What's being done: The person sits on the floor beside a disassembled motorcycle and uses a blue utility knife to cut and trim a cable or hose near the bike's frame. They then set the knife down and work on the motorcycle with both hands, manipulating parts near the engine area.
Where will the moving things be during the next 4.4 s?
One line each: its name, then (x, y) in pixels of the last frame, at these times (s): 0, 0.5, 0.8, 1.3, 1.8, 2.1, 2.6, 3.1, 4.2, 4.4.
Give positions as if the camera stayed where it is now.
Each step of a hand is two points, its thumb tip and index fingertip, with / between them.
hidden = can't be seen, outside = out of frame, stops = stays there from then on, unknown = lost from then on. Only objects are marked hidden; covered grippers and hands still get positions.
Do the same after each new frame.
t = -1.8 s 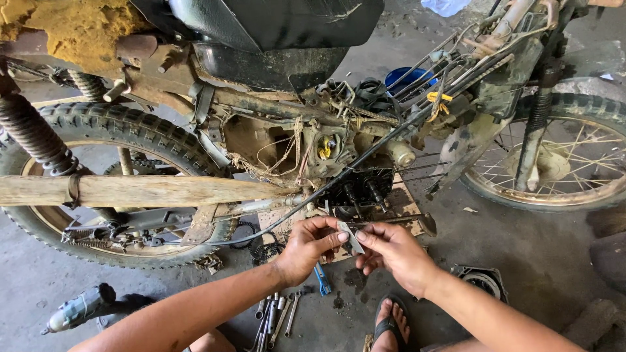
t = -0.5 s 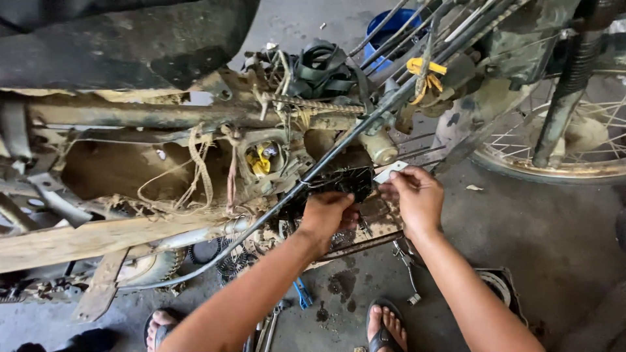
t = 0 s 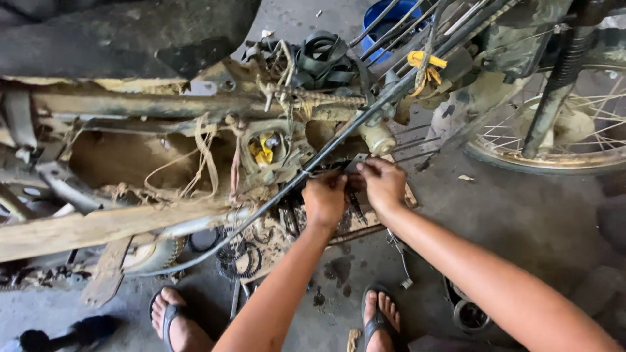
silver utility knife blade: (355, 164) (350, 165) (349, 163) (349, 164) (348, 163) (345, 164) (343, 164) (342, 165) (347, 162) (348, 162)

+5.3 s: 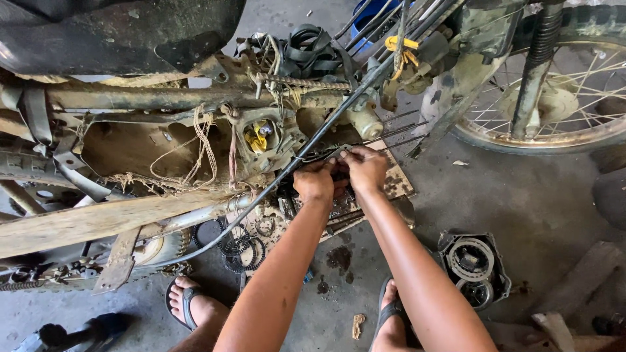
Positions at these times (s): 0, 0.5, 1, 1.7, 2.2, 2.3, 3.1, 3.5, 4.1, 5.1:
silver utility knife blade: (335, 154) (330, 155) (326, 155) (326, 153) (327, 153) (327, 153) (351, 169) (339, 159) (334, 155) (328, 154)
left hand: (333, 160)/(329, 163) (328, 161)/(323, 164) (321, 161)/(319, 163) (321, 160)/(319, 159) (320, 165)/(313, 164) (321, 163)/(317, 162) (339, 170)/(341, 170) (333, 163)/(331, 164) (329, 161)/(328, 164) (322, 164)/(317, 165)
right hand: (345, 153)/(350, 151) (339, 154)/(345, 153) (335, 153)/(338, 152) (333, 150)/(334, 155) (335, 149)/(337, 150) (335, 149)/(336, 150) (376, 183)/(376, 180) (348, 157)/(351, 152) (344, 154)/(350, 153) (336, 152)/(342, 151)

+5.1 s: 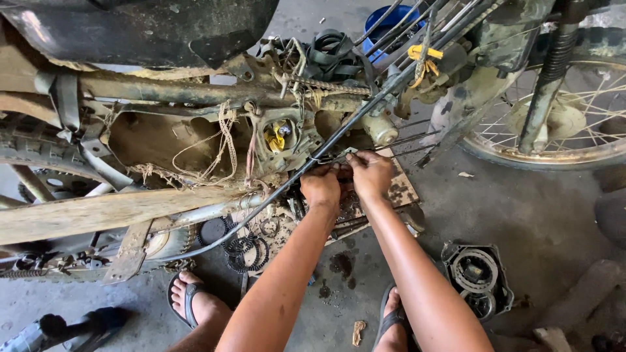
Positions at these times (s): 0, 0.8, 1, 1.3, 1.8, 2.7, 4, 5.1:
silver utility knife blade: (342, 157) (338, 157) (340, 157) (339, 157) (338, 156) (332, 156) (401, 182) (352, 160)
left hand: (336, 167)/(331, 168) (330, 171)/(324, 168) (330, 170)/(324, 169) (332, 169)/(327, 168) (327, 172)/(312, 175) (322, 174)/(310, 178) (386, 182)/(388, 178) (339, 168)/(331, 171)
right hand: (350, 156)/(355, 155) (346, 157)/(352, 156) (346, 155)/(351, 155) (346, 156)/(351, 155) (346, 155)/(349, 154) (339, 157)/(344, 155) (434, 205)/(426, 211) (355, 163)/(359, 161)

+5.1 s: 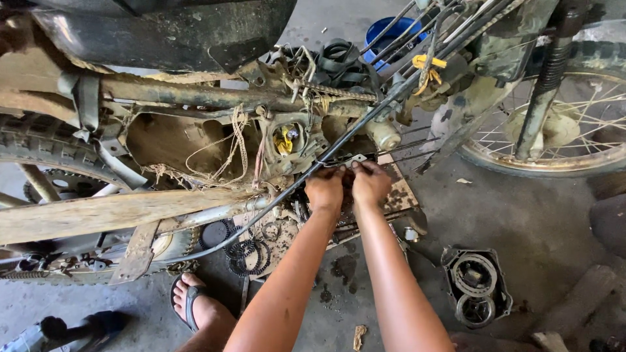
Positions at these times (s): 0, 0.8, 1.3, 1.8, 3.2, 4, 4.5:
silver utility knife blade: (353, 161) (349, 161) (345, 160) (345, 159) (343, 159) stops
right hand: (356, 165)/(361, 163) (353, 163)/(356, 162) (351, 164)/(354, 161) (351, 161)/(352, 161) stops

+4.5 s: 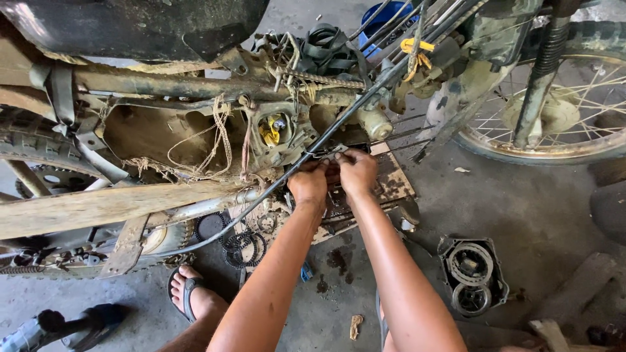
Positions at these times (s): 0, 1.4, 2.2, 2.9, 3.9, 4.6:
silver utility knife blade: (334, 153) (332, 153) (326, 154) (322, 157) (329, 157) (353, 168)
left hand: (324, 164)/(320, 167) (325, 164)/(320, 165) (318, 166)/(315, 166) (314, 165)/(312, 165) (320, 163)/(323, 163) (345, 174)/(341, 174)
right hand: (339, 157)/(342, 155) (337, 155)/(341, 154) (332, 156)/(335, 156) (328, 156)/(335, 151) (335, 157)/(337, 153) (378, 206)/(374, 199)

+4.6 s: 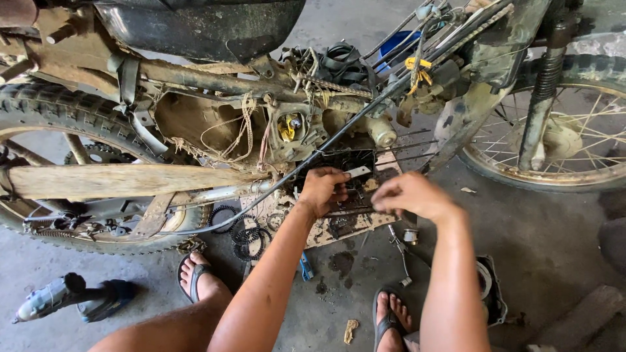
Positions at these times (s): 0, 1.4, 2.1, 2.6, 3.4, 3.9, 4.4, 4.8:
silver utility knife blade: (357, 172) (344, 164) (348, 160) (348, 156) (346, 156) stops
left hand: (349, 177)/(345, 177) (338, 169)/(334, 171) (342, 165)/(340, 166) (340, 159)/(340, 163) (337, 158)/(336, 163) stops
right hand: (376, 206)/(373, 201) (363, 157)/(357, 165) (356, 159)/(357, 158) (353, 159)/(357, 156) (351, 159)/(356, 156) (348, 160)/(351, 160) stops

